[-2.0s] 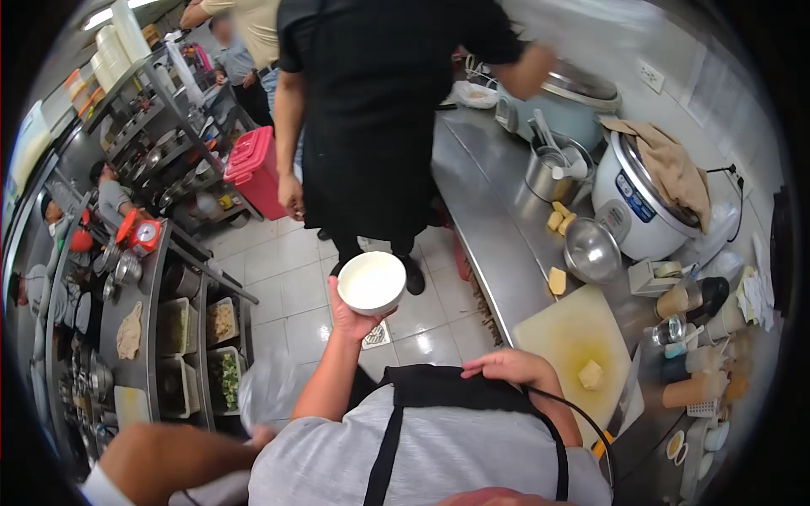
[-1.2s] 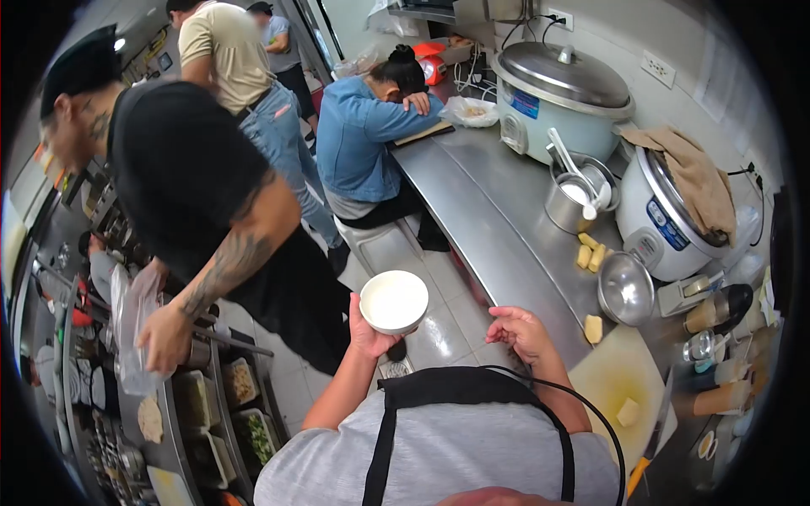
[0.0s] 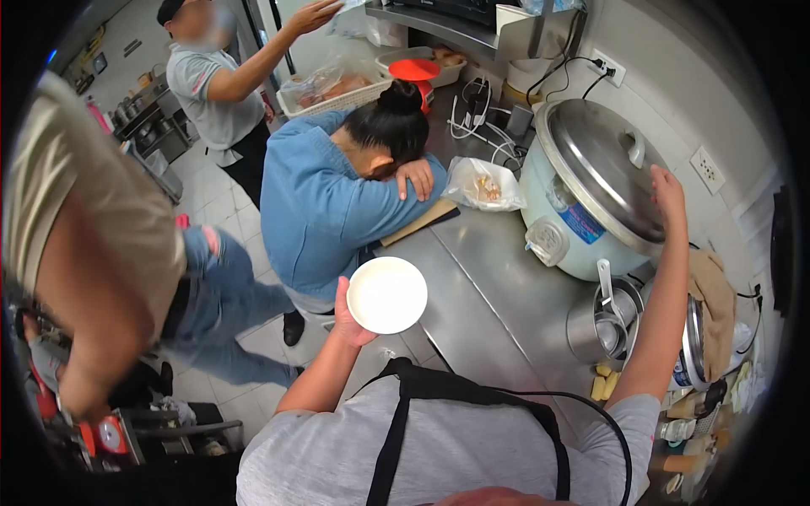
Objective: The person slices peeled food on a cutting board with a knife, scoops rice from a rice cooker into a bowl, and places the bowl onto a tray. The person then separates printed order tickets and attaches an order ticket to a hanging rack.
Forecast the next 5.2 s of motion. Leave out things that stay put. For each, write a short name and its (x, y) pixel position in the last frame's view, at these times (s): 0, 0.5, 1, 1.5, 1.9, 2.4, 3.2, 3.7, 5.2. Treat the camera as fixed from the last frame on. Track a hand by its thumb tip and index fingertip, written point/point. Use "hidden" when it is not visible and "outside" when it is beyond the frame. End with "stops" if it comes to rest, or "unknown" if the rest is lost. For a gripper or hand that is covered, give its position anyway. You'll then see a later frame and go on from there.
white bowl: (386, 295) (354, 269) (357, 276) (384, 277) (417, 296) (415, 304) (456, 244) (527, 131) (595, 132)
large steel rice cooker lid: (610, 167) (606, 165) (612, 165) (682, 218) (705, 291) stops
white rice paddle: (630, 355) (630, 355) (630, 355) (630, 355) (630, 355) (630, 355) (653, 323) (669, 253) (652, 170)
left hand: (334, 278)/(384, 270) (309, 253)/(353, 246) (310, 262)/(350, 252) (344, 255)/(381, 254) (380, 272)/(417, 273) (378, 279)/(415, 279) (428, 214)/(464, 224) (490, 118)/(515, 117) (582, 107)/(589, 116)
right hand: (654, 164)/(654, 172) (632, 141)/(645, 156) (635, 139)/(645, 151) (708, 200)/(715, 214) (730, 276)/(732, 287) (717, 281)/(721, 289) (647, 345)/(653, 338) (669, 297)/(680, 273) (651, 171)/(648, 159)

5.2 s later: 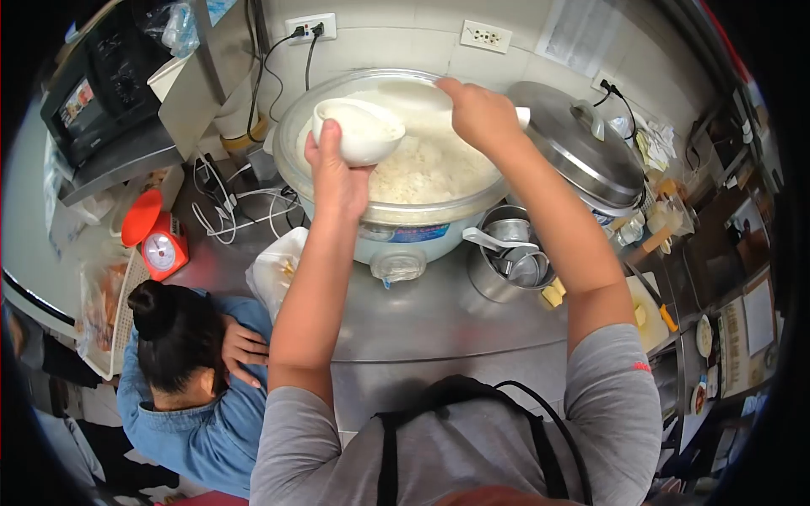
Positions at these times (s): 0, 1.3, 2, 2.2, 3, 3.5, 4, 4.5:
white bowl: (358, 132) (365, 139) (325, 136) (314, 140) (373, 129) (383, 126) (384, 128) (378, 124)
white rice paddle: (458, 111) (419, 101) (419, 153) (406, 180) (407, 92) (420, 76) (422, 117) (434, 134)
left hand: (321, 122)/(335, 115) (333, 120)/(335, 125) (288, 133)/(308, 112) (273, 142)/(294, 118) (331, 116)/(351, 112) (348, 107)/(374, 105) (340, 109)/(375, 105) (372, 127)/(320, 135)
right hand: (456, 110)/(439, 98) (443, 118)/(429, 98) (447, 153)/(434, 146) (438, 173)/(422, 168) (445, 122)/(427, 94) (456, 109)/(432, 87) (460, 126)/(430, 117) (440, 162)/(436, 121)

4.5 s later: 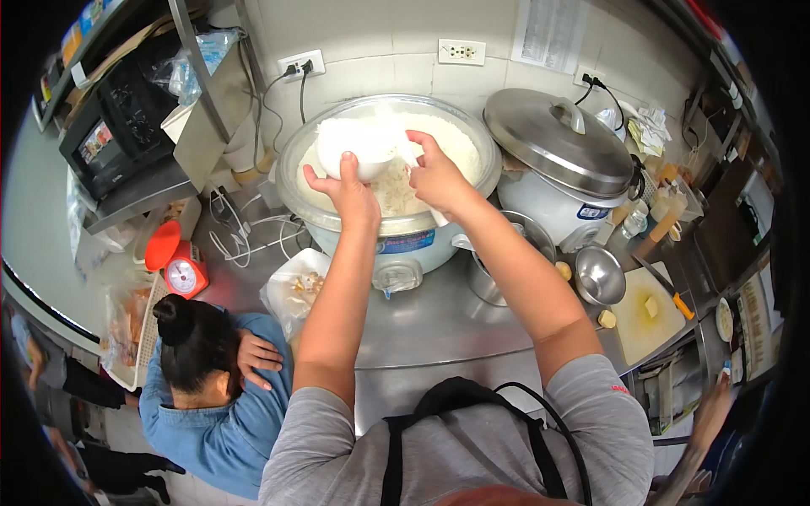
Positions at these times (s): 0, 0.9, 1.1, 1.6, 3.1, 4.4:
white bowl: (356, 149) (415, 257) (433, 278) (474, 281) (358, 365) (311, 399)
large steel rice cooker lid: (558, 138) (558, 138) (558, 138) (558, 138) (552, 136) (383, 148)
white rice paddle: (408, 152) (425, 171) (438, 211) (476, 249) (547, 263) hidden
left hand: (347, 153)/(310, 164) (365, 261)/(375, 212) (381, 276)/(393, 226) (424, 277)/(428, 239) (334, 391)/(341, 346) (278, 422)/(289, 383)
right hand: (412, 176)/(405, 140) (479, 203)/(449, 174) (498, 240)/(465, 215) (530, 272)/(505, 252) (573, 114)/(578, 99) (391, 123)/(393, 96)

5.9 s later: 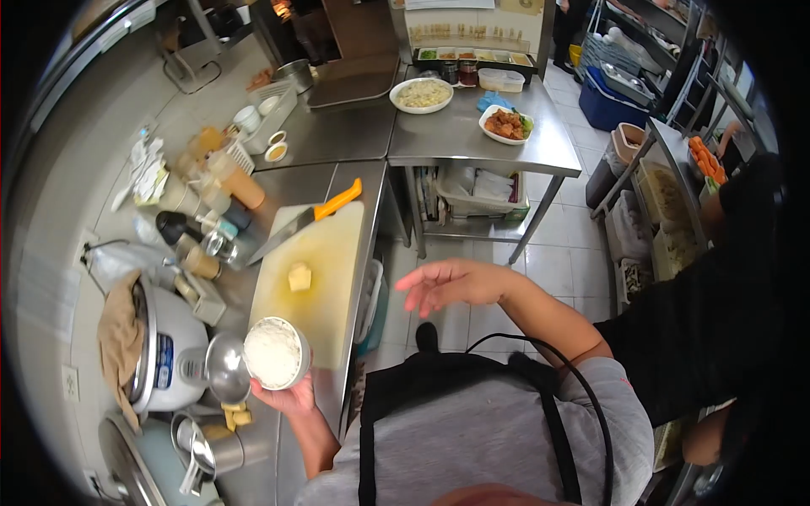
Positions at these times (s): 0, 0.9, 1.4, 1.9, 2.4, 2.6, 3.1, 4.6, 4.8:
white bowl: (276, 353) (359, 119) (355, 82) (367, 75) stops
printed order ticket: hidden hidden hidden hidden hidden hidden hidden (207, 8) outside
left hand: (251, 381)/(256, 340) (341, 128)/(348, 119) (344, 85)/(346, 88) (357, 76)/(357, 82) (255, 1)/outside (201, 13)/(189, 17) (197, 17)/(189, 17) (218, 2)/(215, 7) outside
right hand: (430, 301)/(400, 289) (524, 136)/(517, 137) (504, 125)/(502, 130) (521, 141)/(515, 144) (528, 167)/(526, 172) (531, 161)/(529, 166) (533, 159)/(533, 165) (527, 100)/(522, 103) (438, 16)/(440, 17)

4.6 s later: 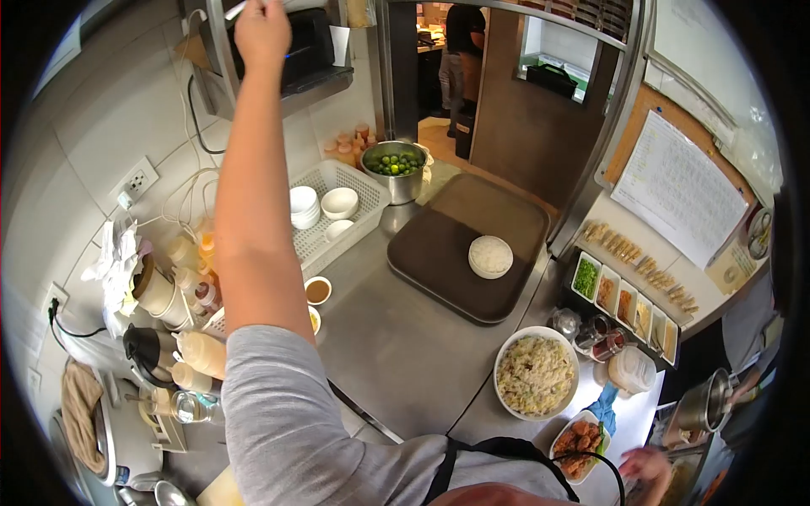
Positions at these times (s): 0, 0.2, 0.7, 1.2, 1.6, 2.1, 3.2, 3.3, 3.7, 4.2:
printed order ticket: (248, 8) outside (215, 277) outside hidden outside outside outside (126, 505) (131, 492)
printed order ticket: hidden hidden (437, 346) outside hidden hidden hidden hidden hidden hidden
printed order ticket: hidden hidden hidden hidden hidden hidden hidden hidden (142, 503) (109, 475)
left hand: outside/(270, 9) outside (372, 381)/(361, 311) outside unknown
right hand: (624, 473)/(620, 464) (663, 376)/(662, 348) (540, 395)/(503, 320) unknown

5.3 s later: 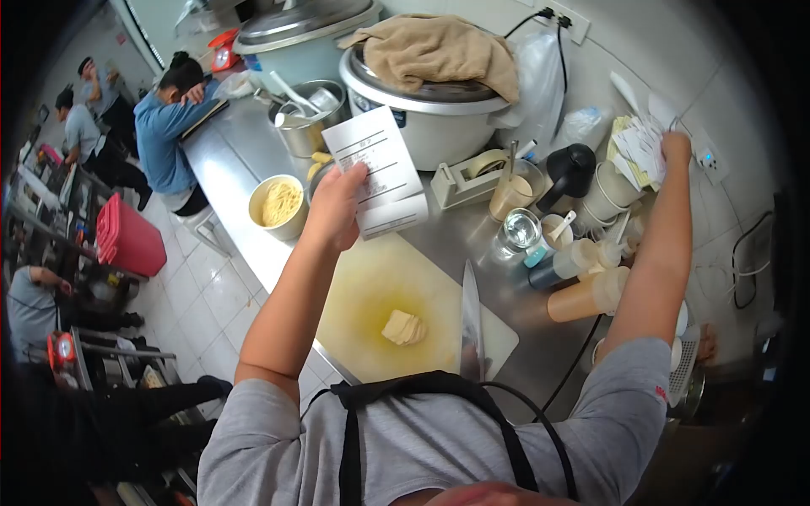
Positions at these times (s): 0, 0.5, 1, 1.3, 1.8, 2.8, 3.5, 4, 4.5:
printed order ticket: (373, 158) (313, 231) (112, 289) (92, 299) (103, 245) (82, 273) (75, 215) (84, 175) (75, 179)
printed order ticket: (392, 216) (325, 308) (141, 333) (113, 341) (51, 318) hidden hidden hidden hidden
left hand: (363, 165)/(375, 158) (293, 257)/(308, 255) (135, 333)/(139, 318) (106, 339)/(109, 331) (50, 322)/(49, 319) unknown
right hand: (667, 128)/(672, 135) (358, 201)/(368, 191) (106, 287)/(110, 273) (88, 293)/(89, 286) (102, 245)/(103, 240) (82, 271)/(82, 269) (75, 214)/(76, 212) (84, 173)/(85, 174) (77, 175)/(76, 178)

